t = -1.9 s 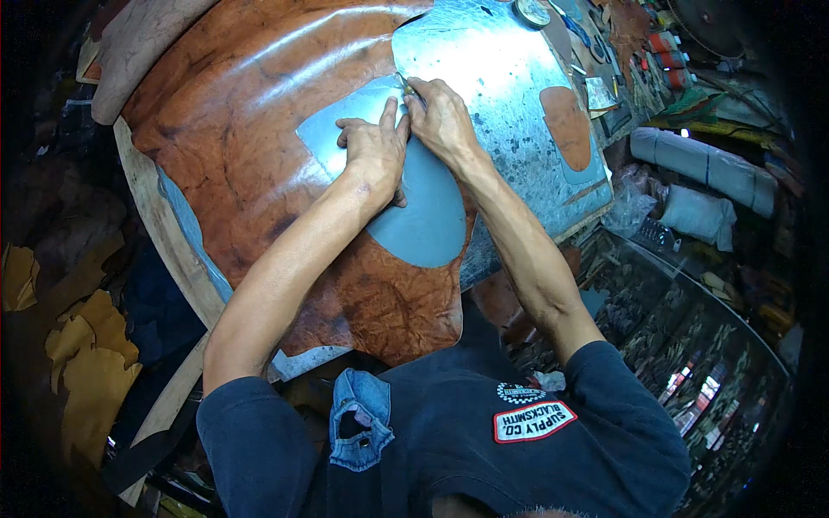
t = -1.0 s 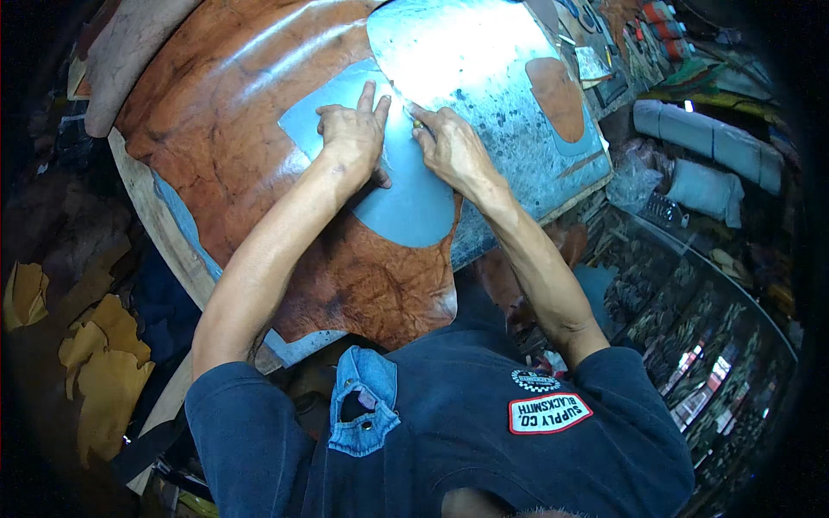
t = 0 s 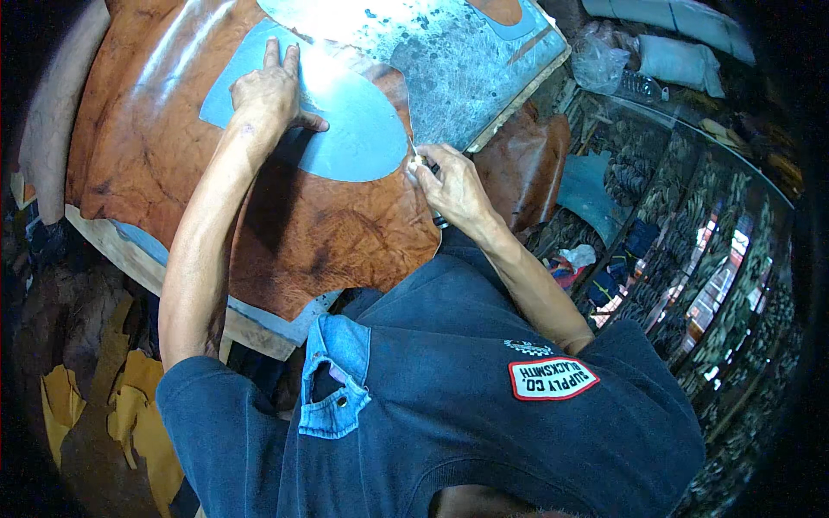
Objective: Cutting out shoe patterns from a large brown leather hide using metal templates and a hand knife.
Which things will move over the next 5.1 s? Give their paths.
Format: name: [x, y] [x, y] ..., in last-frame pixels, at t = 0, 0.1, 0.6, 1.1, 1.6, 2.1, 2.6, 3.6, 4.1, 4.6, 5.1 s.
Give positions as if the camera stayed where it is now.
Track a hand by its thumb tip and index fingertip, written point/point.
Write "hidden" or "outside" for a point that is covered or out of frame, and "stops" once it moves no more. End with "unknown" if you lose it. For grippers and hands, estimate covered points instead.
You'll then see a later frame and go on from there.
rounded metal shoe template: [317, 110] [317, 106] [329, 107] [352, 103] [340, 98] [339, 95] [340, 89] [337, 100] [323, 94] [329, 94] [331, 99]
black-handled hand knife: [424, 171] [423, 172] [421, 168] [408, 166] [382, 172] [369, 175] [376, 176] [406, 127] [398, 116] [401, 126] [414, 129]
left hand: [316, 129]/[288, 42] [316, 128]/[288, 42] [328, 122]/[298, 85] [362, 135]/[293, 79] [349, 137]/[289, 83] [339, 132]/[293, 86] [345, 134]/[294, 75] [351, 152]/[291, 88] stops
right hand: [419, 165]/[418, 153] [419, 168]/[418, 157] [434, 165]/[417, 153] [424, 158]/[400, 156] [404, 168]/[384, 164] [386, 170]/[370, 166] [394, 172]/[381, 165] [425, 100]/[399, 121] [418, 84]/[383, 112] [414, 101]/[399, 119] [440, 114]/[415, 124]

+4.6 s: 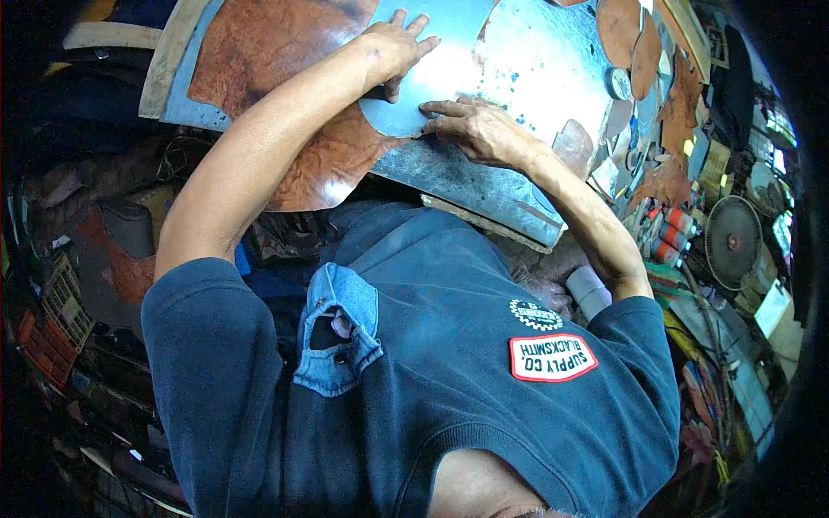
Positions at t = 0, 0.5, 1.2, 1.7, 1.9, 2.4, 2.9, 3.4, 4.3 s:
rounded metal shoe template: [434, 67] [430, 70] [435, 70] [436, 74] [435, 71] [422, 44] [432, 48] [464, 47] [507, 104]
black-handled hand knife: [426, 132] [431, 141] [413, 143] [421, 142] [425, 137] [452, 184] [472, 121] [524, 130] [522, 181]
left hand: [383, 92]/[435, 37] [385, 95]/[436, 38] [399, 101]/[432, 38] [397, 117]/[433, 41] [396, 115]/[430, 39] [390, 121]/[424, 50] [398, 145]/[403, 80] [403, 149]/[404, 78] outside
right hand: [454, 136]/[432, 128] [454, 158]/[436, 140] [436, 147]/[420, 132] [455, 148]/[427, 132] [459, 135]/[431, 126] [456, 189]/[451, 174] [457, 111]/[469, 111] [513, 94]/[515, 98] [521, 161]/[514, 156]

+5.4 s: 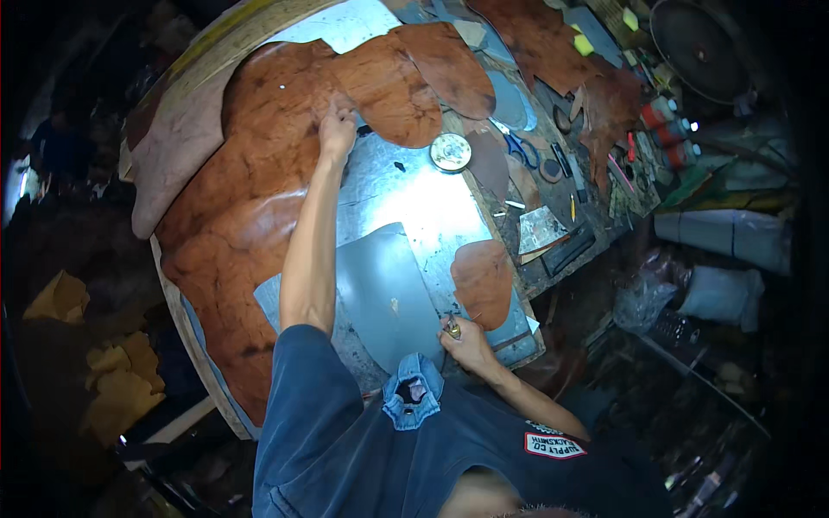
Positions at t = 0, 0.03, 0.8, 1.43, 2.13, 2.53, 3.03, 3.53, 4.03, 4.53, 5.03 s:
rounded metal shoe template: [389, 298] [388, 297] [430, 250] [436, 248] [348, 289] [393, 305] [361, 305] [360, 290] [371, 337] stops
black-handled hand knife: [452, 329] [453, 328] [485, 314] [485, 314] [395, 367] [414, 387] [387, 367] [384, 362] [406, 408] [427, 414] [466, 427]
large brown leather hide: [240, 201] [240, 201] [240, 201] [279, 330] [269, 309] [234, 297] [223, 277] [209, 281] [250, 345] [278, 358] [278, 358]
left hand: [353, 115]/[335, 101] [341, 122]/[324, 107] [355, 418]/[323, 402] [328, 426]/[333, 422] [316, 395]/[319, 384] [311, 427]/[316, 422] [313, 431]/[318, 428] [314, 433]/[319, 440] [343, 468]/[347, 467] [346, 459]/[320, 455] [371, 391]/[368, 380]
right hand: [440, 333]/[445, 331] [441, 332]/[445, 330] [460, 289]/[466, 290] [461, 289]/[469, 288] [375, 355]/[377, 347] [400, 371]/[400, 368] [371, 376]/[384, 352] [370, 377]/[387, 333] [392, 411]/[396, 385] [408, 414]/[408, 409] [442, 417]/[440, 406]

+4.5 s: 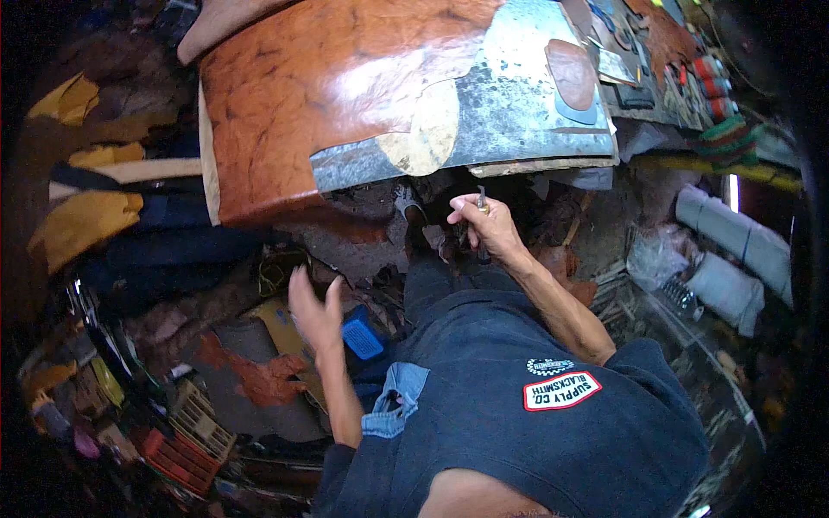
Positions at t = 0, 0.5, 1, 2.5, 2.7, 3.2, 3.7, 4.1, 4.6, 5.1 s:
rounded metal shoe template: [425, 133] [431, 123] [490, 179] [471, 25] [457, 26] [514, 77] [522, 95] [594, 91] [581, 102] [567, 55]
black-handled hand knife: [482, 214] [525, 244] [550, 259] [496, 75] [490, 75] [543, 134] [544, 145] [581, 155] [573, 172] [561, 124]
large brown leather hide: [324, 91] [324, 91] [324, 91] [323, 81] [318, 92] [349, 87] [350, 48] [309, 17] stops
left hand: [341, 280]/[308, 267] [417, 170]/[422, 149] [444, 246]/[428, 215] [233, 191]/[234, 194] [223, 214]/[223, 218] [221, 112]/[238, 112] outside [455, 87]/[454, 54] [439, 33]/[433, 10] [436, 152]/[444, 124]
right hand: [461, 202]/[457, 206] [506, 212]/[498, 210] [540, 228]/[532, 218] [486, 42]/[486, 43] [480, 43]/[486, 44] [546, 100]/[544, 92] [551, 114]/[548, 108] [594, 132]/[596, 119] [585, 150]/[585, 139] [568, 98]/[566, 92]

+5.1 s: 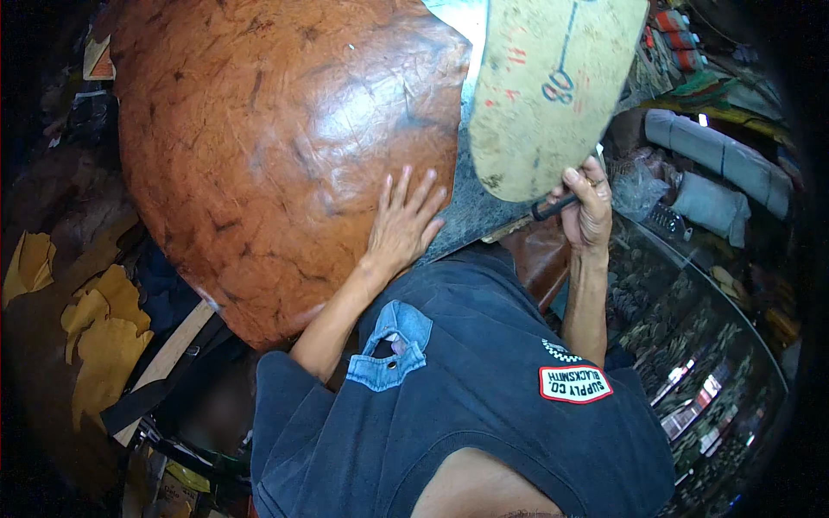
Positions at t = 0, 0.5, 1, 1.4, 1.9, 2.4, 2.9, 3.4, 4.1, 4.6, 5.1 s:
rounded metal shoe template: [551, 84] [408, 125] [401, 127] [402, 124] [401, 130] [396, 128] [387, 128] [349, 148] [388, 160] [416, 141] [586, 67]
black-handled hand knife: [563, 199] [475, 209] [463, 179] hidden hidden hidden hidden [430, 215] [474, 238] [508, 221] [608, 171]
left hand: [440, 223]/[440, 191] [354, 126]/[333, 86] [356, 119]/[345, 62] [356, 115]/[346, 59] unknown
right hand: [569, 171]/[564, 157] [455, 181]/[460, 154] [451, 182]/[459, 148] [442, 204]/[457, 162] [444, 214]/[462, 170] [443, 209]/[461, 163] [445, 204]/[456, 163] [422, 223]/[422, 181] [452, 238]/[457, 199] [500, 184]/[505, 170] [614, 139]/[611, 122]

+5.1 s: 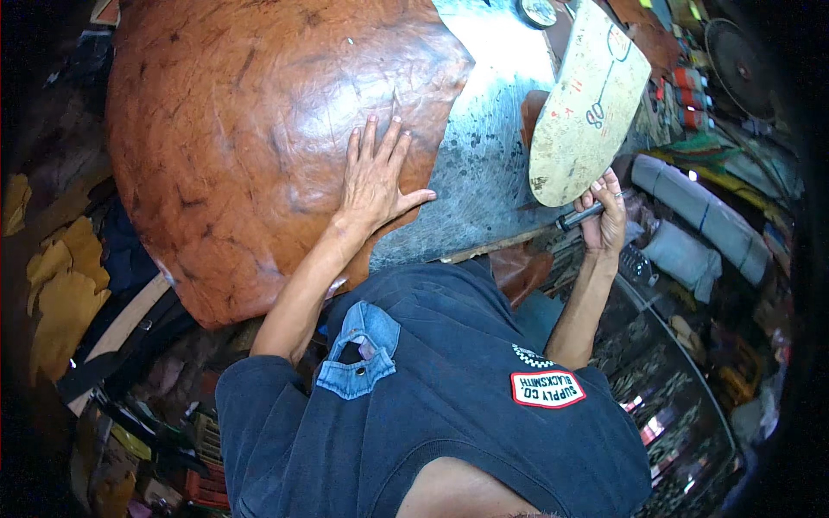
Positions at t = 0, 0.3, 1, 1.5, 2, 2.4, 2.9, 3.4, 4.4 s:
rounded metal shoe template: [587, 106] [566, 63] [509, 4] [554, 45] [645, 68] [675, 125] [596, 91] [400, 110] [388, 161]
black-handled hand knife: [583, 214] [589, 160] [562, 96] [581, 140] [641, 169] [643, 224] [598, 201] [484, 192] [471, 257]
large brown leather hide: [278, 136] [294, 126] [299, 117] [315, 135] [295, 142] stops
left hand: [430, 196]/[407, 133] [430, 220]/[408, 171] [403, 192]/[399, 173] [427, 236]/[421, 212] [431, 195]/[421, 159] [460, 174]/[446, 134] [376, 248]/[375, 232] [338, 92]/[320, 50] [336, 151]/[315, 107]
right hand: [597, 183]/[598, 165] [594, 129]/[592, 117] [560, 63]/[557, 54] [585, 109]/[585, 101] [663, 139]/[665, 116] [670, 202]/[675, 179] [615, 163]/[618, 139] [469, 186]/[479, 162] [436, 253]/[443, 213]

